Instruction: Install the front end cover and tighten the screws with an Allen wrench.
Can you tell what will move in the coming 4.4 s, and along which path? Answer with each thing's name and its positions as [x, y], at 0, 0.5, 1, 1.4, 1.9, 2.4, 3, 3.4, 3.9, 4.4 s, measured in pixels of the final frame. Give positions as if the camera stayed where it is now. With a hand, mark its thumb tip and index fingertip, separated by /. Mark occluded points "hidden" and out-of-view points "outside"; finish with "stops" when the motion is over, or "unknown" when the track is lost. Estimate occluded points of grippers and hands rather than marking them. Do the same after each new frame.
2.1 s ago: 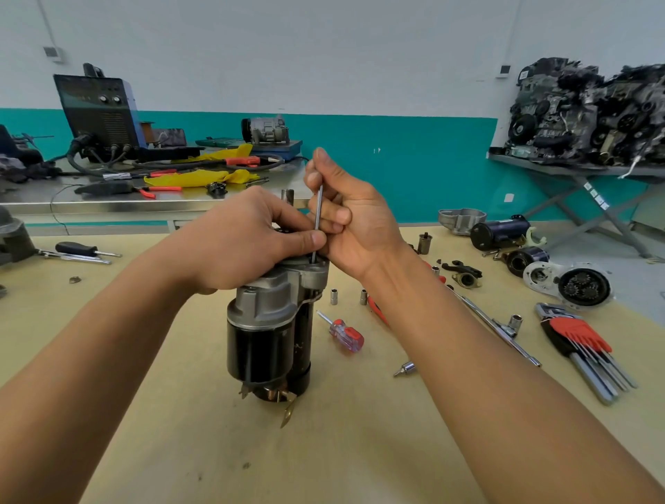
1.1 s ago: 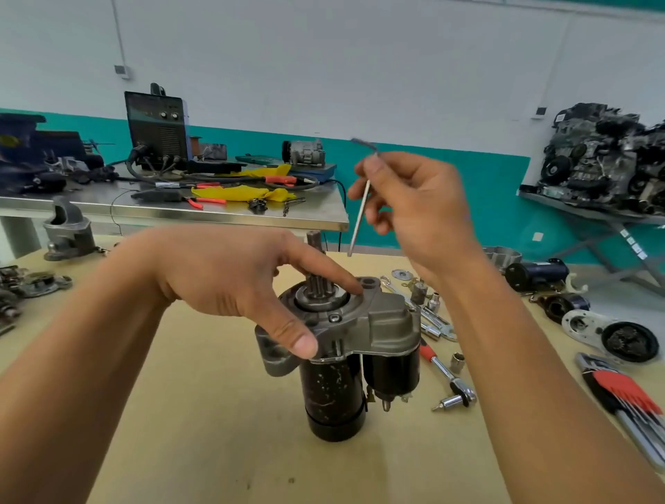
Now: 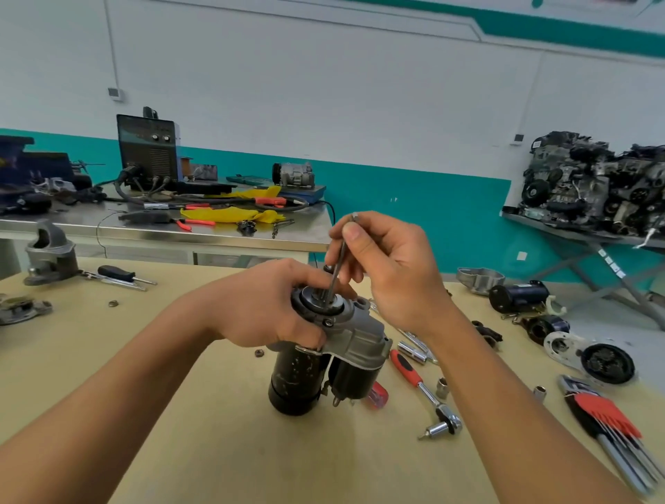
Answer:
black and silver starter motor: [320, 348] [312, 335] [322, 336] stops
silver L-shaped Allen wrench: [340, 258] [330, 246] [350, 255] [344, 256] [341, 253] stops
left hand: [326, 340]/[357, 302] [318, 309]/[340, 283] [328, 315]/[360, 284] [330, 318]/[357, 285] [325, 311]/[352, 273] [323, 309]/[352, 277] [321, 308]/[350, 280] [324, 308]/[353, 276] [327, 309]/[355, 281] [324, 309]/[352, 283]
right hand: [345, 228]/[329, 236] [334, 217]/[319, 227] [358, 229]/[344, 238] [340, 231]/[343, 243] [330, 236]/[339, 244] [323, 236]/[332, 251] [315, 232]/[325, 243] [318, 232]/[333, 243] [323, 230]/[328, 257] [323, 230]/[332, 249]

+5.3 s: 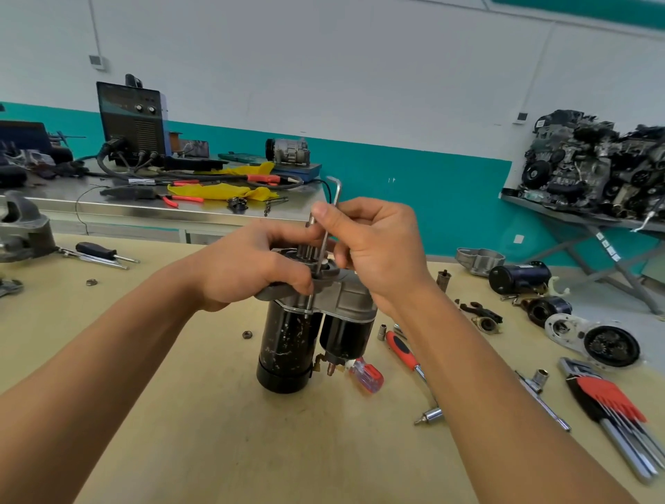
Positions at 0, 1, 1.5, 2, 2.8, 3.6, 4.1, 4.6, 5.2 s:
black and silver starter motor: [308, 319] [308, 318] [307, 323] [305, 327] [294, 329] [284, 327] [277, 324] [264, 321] [271, 321]
silver L-shaped Allen wrench: [328, 224] [327, 226] [325, 235] [335, 234] [336, 244] [332, 243] [378, 219] [363, 323] hidden
left hand: [313, 288]/[342, 262] [328, 270]/[344, 260] [337, 278]/[345, 274] [341, 285]/[342, 291] [336, 282]/[339, 282] [332, 265]/[333, 267] [312, 284]/[320, 270] [275, 270]/[279, 272] [253, 253]/[273, 239]
right hand: [314, 206]/[318, 220] [331, 209]/[315, 212] [323, 223]/[313, 224] [328, 192]/[370, 221] [343, 195]/[381, 230] [344, 192]/[364, 199] [415, 201]/[404, 230] [382, 302]/[378, 333] [290, 330]/[300, 303]

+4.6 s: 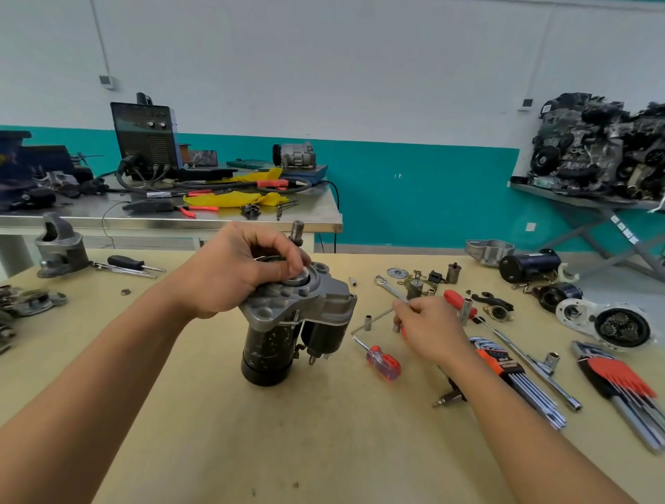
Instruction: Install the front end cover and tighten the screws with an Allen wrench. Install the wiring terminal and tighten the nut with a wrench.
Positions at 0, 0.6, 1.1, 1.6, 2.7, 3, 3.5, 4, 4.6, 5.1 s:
black and silver starter motor: [291, 317] [296, 318] [346, 323] [310, 328] [212, 328] [217, 332] stops
silver L-shaped Allen wrench: [378, 317] hidden hidden hidden hidden hidden hidden [369, 344] stops
small metal hex nut: hidden hidden hidden hidden hidden [286, 305] [261, 331] stops
left hand: [297, 271]/[301, 273] [279, 257]/[292, 244] [303, 309]/[326, 327] [324, 356]/[303, 279] [255, 316]/[235, 268] [263, 293]/[231, 268] stops
right hand: [395, 296]/[393, 325] [312, 325]/[320, 300] [363, 303]/[350, 305] [326, 313]/[308, 351] [293, 326]/[297, 326] [285, 305]/[279, 306] [261, 325]/[256, 326] [248, 311]/[281, 355] [284, 346]/[262, 342] [256, 324]/[257, 330]

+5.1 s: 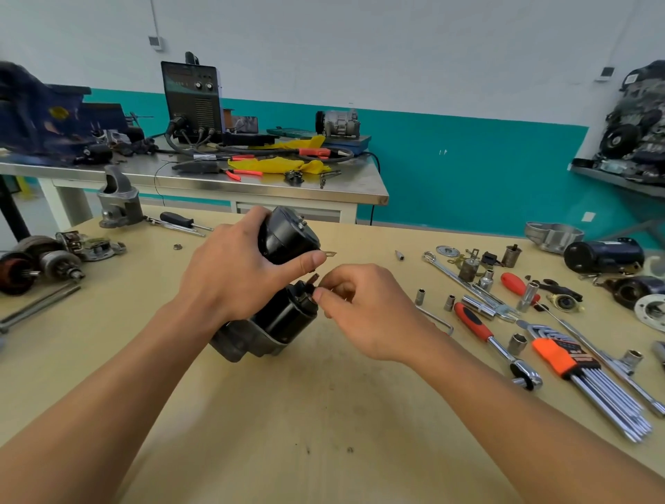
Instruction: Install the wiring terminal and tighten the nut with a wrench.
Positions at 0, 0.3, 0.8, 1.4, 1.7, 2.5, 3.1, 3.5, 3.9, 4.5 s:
left hand: [323, 253]/[284, 227] [324, 253]/[284, 229] [324, 252]/[282, 231] [324, 252]/[281, 229] [323, 253]/[282, 226] [322, 256]/[290, 224] [324, 256]/[292, 218] [326, 256]/[293, 219] [330, 262]/[301, 222] [330, 264]/[305, 223]
right hand: [313, 286]/[312, 293] [304, 310]/[317, 287] [295, 309]/[317, 291] [294, 308]/[315, 291] [296, 309]/[316, 304] [306, 278]/[300, 277] [301, 281]/[304, 264] [304, 288]/[307, 269] [306, 286]/[306, 282] [312, 303]/[319, 301]

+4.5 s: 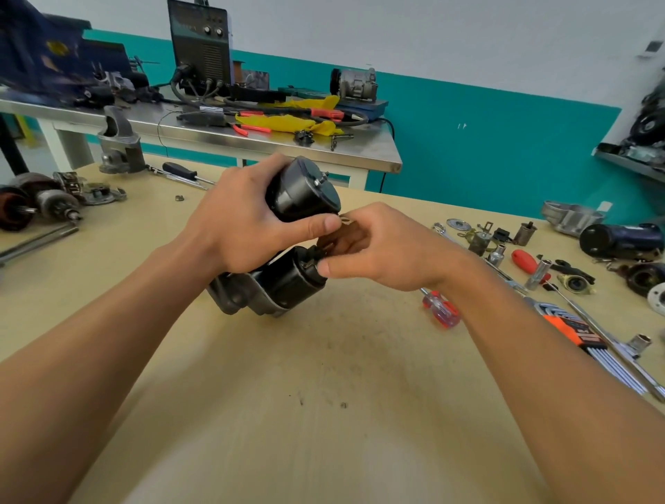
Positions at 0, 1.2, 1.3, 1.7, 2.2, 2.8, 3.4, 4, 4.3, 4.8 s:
left hand: [338, 215]/[314, 173] [327, 227]/[323, 175] [323, 224]/[323, 173] [322, 229]/[322, 174] [322, 229]/[322, 179] [324, 222]/[320, 180] stops
right hand: [315, 258]/[322, 258] [364, 226]/[357, 216] [346, 249]/[340, 234] [320, 262]/[320, 262] [327, 250]/[317, 248] [321, 252]/[321, 253] [323, 255]/[320, 254] [367, 253]/[349, 266] [358, 262]/[335, 264] [347, 268]/[315, 254]

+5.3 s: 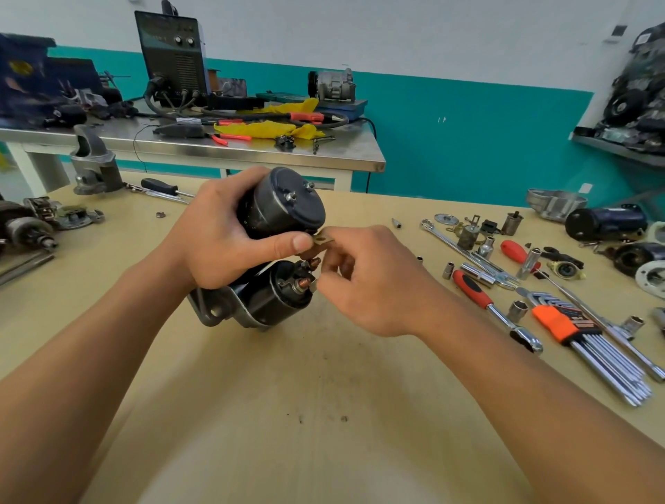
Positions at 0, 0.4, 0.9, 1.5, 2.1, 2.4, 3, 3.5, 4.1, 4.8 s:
right hand: [317, 270]/[310, 273] [308, 262]/[307, 270] [306, 261]/[305, 272] [358, 260]/[322, 230] [342, 269]/[316, 218] [340, 262]/[326, 197] [316, 264]/[313, 199] [309, 262]/[317, 219] [305, 252]/[325, 290] [336, 255]/[336, 209]

